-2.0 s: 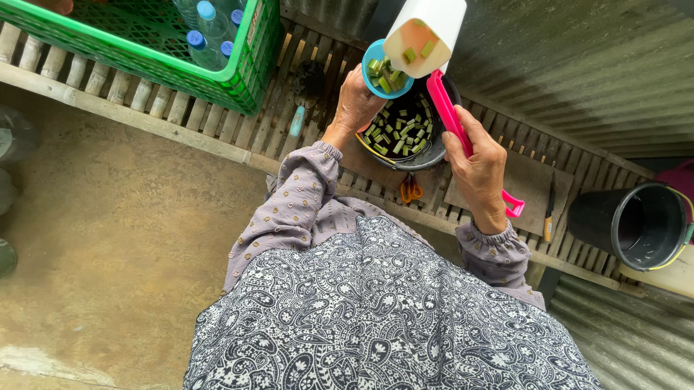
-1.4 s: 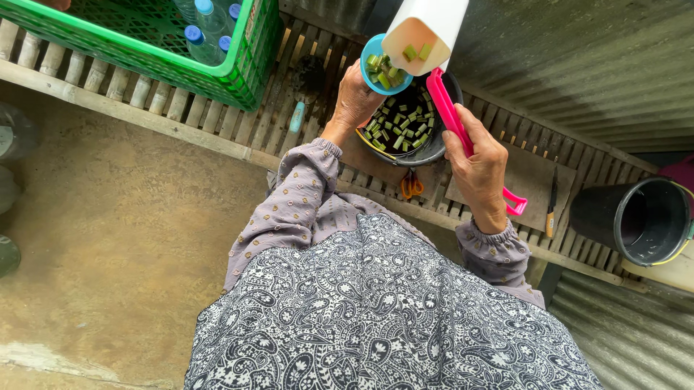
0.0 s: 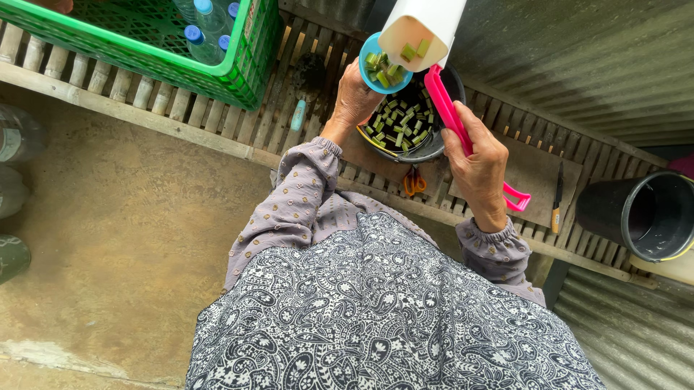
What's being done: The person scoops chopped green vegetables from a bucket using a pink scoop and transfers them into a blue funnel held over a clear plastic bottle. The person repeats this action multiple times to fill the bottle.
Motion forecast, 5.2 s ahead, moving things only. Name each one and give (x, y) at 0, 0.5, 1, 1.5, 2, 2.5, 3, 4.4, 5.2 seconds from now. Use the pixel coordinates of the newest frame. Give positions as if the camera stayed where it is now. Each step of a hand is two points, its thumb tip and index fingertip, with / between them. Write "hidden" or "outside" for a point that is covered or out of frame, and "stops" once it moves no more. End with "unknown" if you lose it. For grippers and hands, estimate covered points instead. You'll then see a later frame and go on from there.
white scoop with pink handle: (434, 79) (432, 80) (435, 78) (429, 81) (429, 81) (433, 82) (429, 82) (407, 120) (427, 110)
blue funnel: (384, 66) (384, 65) (383, 65) (384, 66) (384, 66) (383, 65) (383, 65) (371, 72) (373, 67)
left hand: (395, 77)/(385, 73) (395, 79)/(386, 70) (395, 79)/(387, 71) (395, 78)/(386, 71) (395, 78)/(386, 74) (394, 78)/(385, 72) (394, 78)/(385, 73) (382, 90)/(374, 76) (384, 84)/(378, 74)
right hand: (445, 131)/(460, 101) (444, 130)/(457, 102) (446, 130)/(461, 101) (442, 131)/(455, 102) (443, 131)/(457, 103) (445, 131)/(458, 104) (444, 131)/(456, 104) (416, 134)/(417, 136) (436, 136)/(435, 125)

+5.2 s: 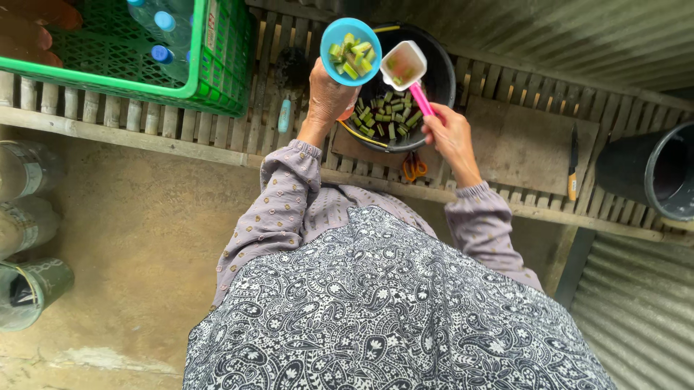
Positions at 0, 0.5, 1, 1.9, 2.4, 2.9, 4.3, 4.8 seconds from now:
white scoop with pink handle: (416, 90) (438, 59) (412, 56) (407, 59) stops
right hand: (428, 116)/(427, 104) (453, 114)/(456, 85) (430, 112)/(438, 77) stops

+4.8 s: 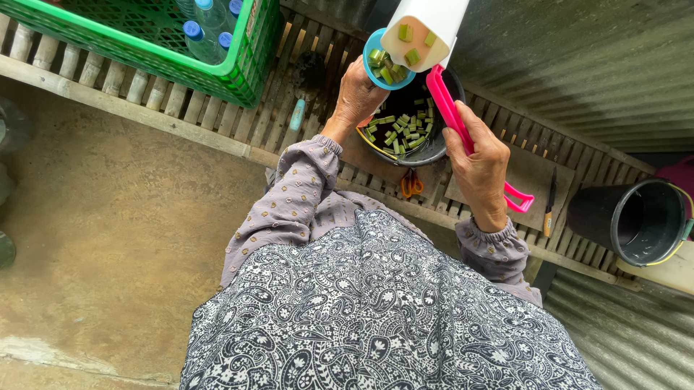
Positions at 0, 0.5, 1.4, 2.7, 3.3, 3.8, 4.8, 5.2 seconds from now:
white scoop with pink handle: (435, 78) (435, 79) (435, 81) (439, 80) (432, 83) (435, 83) (406, 124) (412, 121)
blue funnel: (387, 62) (387, 62) (386, 62) (387, 62) (386, 64) (387, 64) (370, 70) (370, 70)
left hand: (397, 76)/(390, 72) (398, 76)/(390, 71) (396, 76)/(390, 73) (395, 76)/(388, 72) (396, 78)/(388, 73) (395, 77)/(387, 73) (381, 87)/(371, 73) (381, 87)/(372, 74)
right hand: (446, 129)/(460, 101) (446, 130)/(460, 101) (446, 132)/(460, 103) (449, 129)/(465, 102) (444, 131)/(458, 104) (446, 131)/(460, 103) (415, 138)/(415, 140) (420, 139)/(418, 132)

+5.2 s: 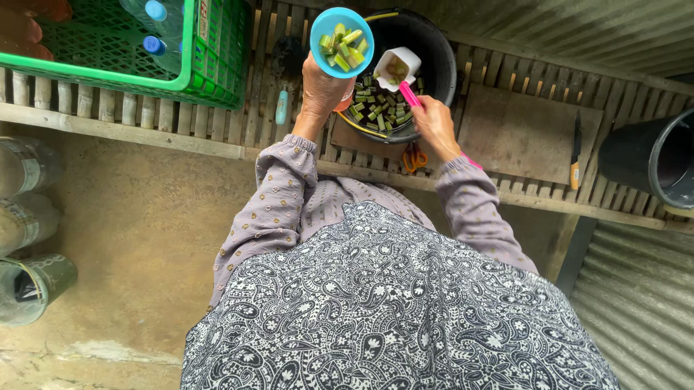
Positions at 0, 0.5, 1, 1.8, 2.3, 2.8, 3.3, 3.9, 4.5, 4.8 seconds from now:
white scoop with pink handle: (404, 88) (443, 46) (403, 45) (401, 45) (402, 45) (400, 47) stops
blue funnel: (342, 43) (349, 34) (353, 34) stops
left hand: (357, 60)/(345, 47) (361, 49)/(353, 37) (364, 48)/(357, 38) (367, 47)/(360, 43) stops
right hand: (416, 106)/(413, 99) (458, 100)/(462, 73) (426, 103)/(433, 68) (423, 101)/(432, 64) (423, 100)/(434, 64) (422, 102)/(432, 67) stops

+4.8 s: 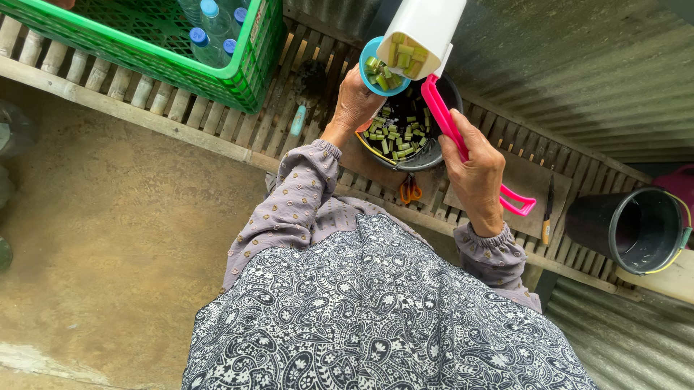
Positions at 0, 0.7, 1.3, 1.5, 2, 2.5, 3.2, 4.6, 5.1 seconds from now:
white scoop with pink handle: (429, 87) (430, 88) (428, 89) (428, 89) (427, 90) (427, 91) (433, 90) (439, 105) (448, 92)
right hand: (442, 137)/(455, 109) (443, 137)/(457, 108) (442, 137)/(455, 111) (441, 138)/(454, 111) (441, 138)/(454, 111) (441, 139)/(454, 111) (444, 139)/(456, 111) (448, 138)/(450, 124) (458, 145)/(467, 117)

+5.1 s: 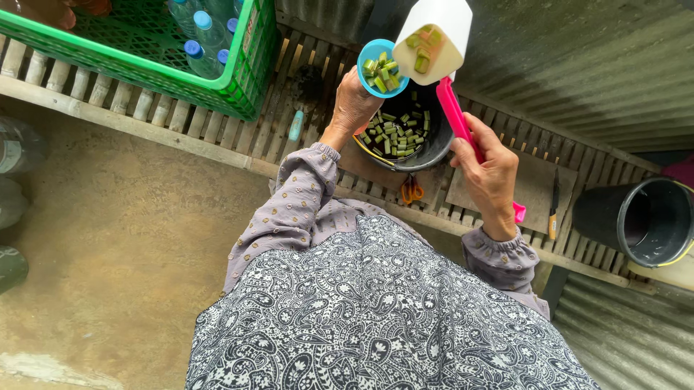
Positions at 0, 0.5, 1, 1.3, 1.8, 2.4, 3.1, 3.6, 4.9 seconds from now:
white scoop with pink handle: (445, 89) (432, 90) stops

